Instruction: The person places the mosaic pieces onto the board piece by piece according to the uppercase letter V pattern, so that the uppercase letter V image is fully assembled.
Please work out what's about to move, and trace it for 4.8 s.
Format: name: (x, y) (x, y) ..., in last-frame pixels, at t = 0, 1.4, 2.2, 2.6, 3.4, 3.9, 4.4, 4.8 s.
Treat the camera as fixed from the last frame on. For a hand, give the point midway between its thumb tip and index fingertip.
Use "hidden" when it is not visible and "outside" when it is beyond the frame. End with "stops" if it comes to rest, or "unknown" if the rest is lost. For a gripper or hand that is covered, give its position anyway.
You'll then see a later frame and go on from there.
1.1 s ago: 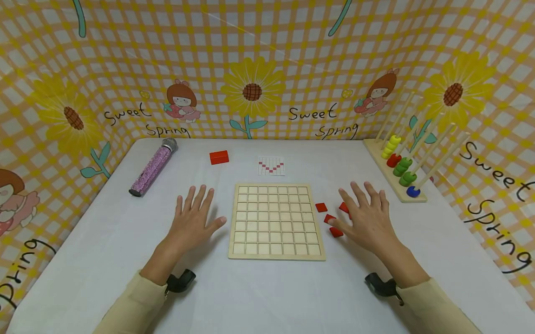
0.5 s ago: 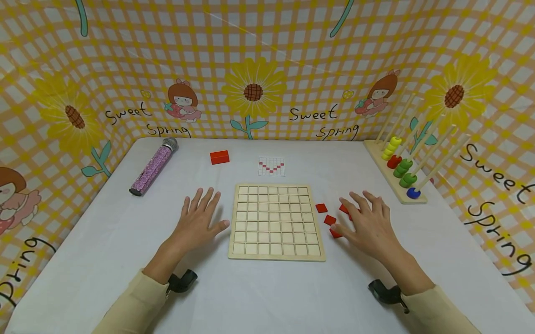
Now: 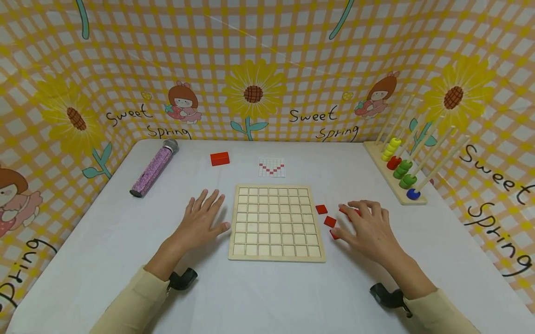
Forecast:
red square mosaic tile: (334, 235) (334, 235) (334, 235) (337, 235) (336, 236) (333, 235) (320, 234) (311, 236)
left hand: (242, 209) (247, 215) (248, 219) (250, 220) (251, 223) unknown
right hand: (349, 218) (349, 230) (351, 234) (352, 234) (353, 236) (349, 234) (337, 234) (329, 236)

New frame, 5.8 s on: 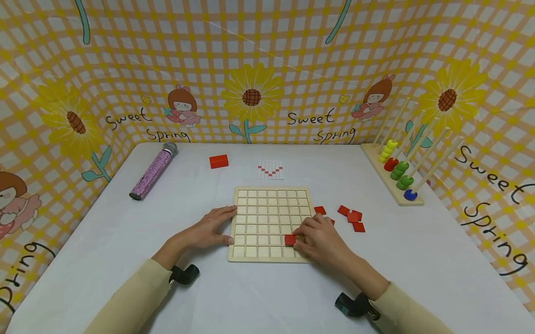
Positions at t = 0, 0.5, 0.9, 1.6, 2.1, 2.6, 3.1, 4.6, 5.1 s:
red square mosaic tile: (290, 239) (282, 240) (277, 240) stops
right hand: (308, 238) (301, 239) (296, 239) (295, 238) (294, 238) (293, 238) (300, 235) (338, 225) (344, 223)

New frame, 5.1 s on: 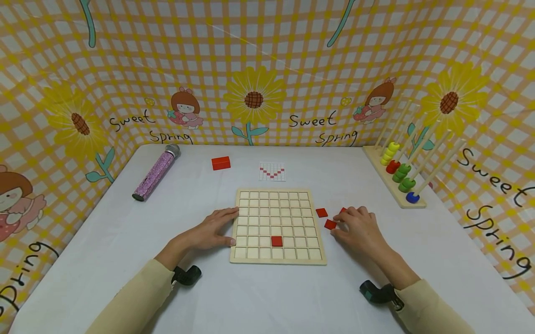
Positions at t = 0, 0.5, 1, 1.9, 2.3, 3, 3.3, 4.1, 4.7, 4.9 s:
red square mosaic tile: (330, 225) (330, 224) (329, 224) (322, 222) (314, 223) (291, 228) (285, 228) (270, 230) (265, 229) (265, 230)
right hand: (346, 225) (348, 226) (347, 225) (340, 224) (331, 224) (309, 227) (303, 228) (288, 229) (283, 229) (283, 229)

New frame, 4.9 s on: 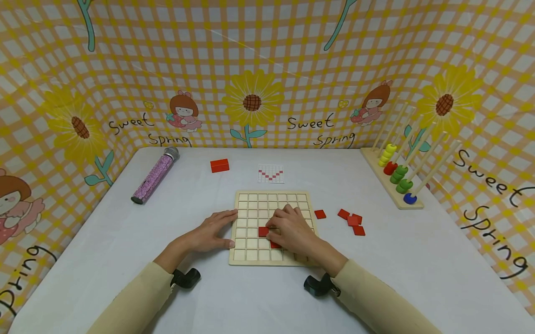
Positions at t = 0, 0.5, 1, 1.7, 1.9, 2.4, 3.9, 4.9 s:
right hand: (281, 231) (281, 231) (281, 231) (298, 223) (305, 220) (322, 214) (336, 213) (336, 214)

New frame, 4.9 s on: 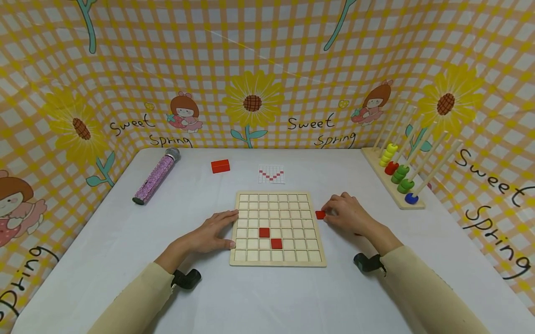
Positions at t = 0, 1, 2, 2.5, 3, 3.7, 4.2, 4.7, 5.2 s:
red square mosaic tile: (320, 215) (310, 214) (283, 218) (271, 220) (262, 221) (254, 218) (254, 217) (253, 222) (252, 222)
right hand: (337, 215) (328, 214) (301, 219) (288, 221) (279, 222) (272, 218) (272, 216) (270, 221) (271, 223)

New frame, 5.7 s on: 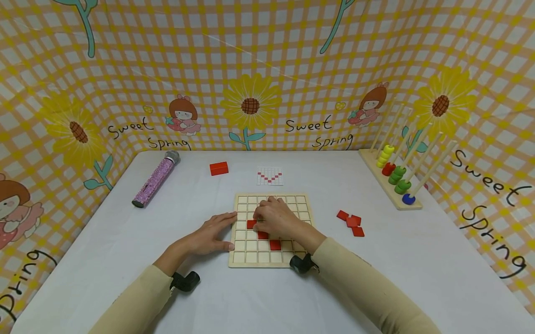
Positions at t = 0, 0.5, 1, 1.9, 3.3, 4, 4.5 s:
right hand: (269, 223) (275, 218) (292, 218) (327, 213) (363, 219) (363, 222) (365, 223)

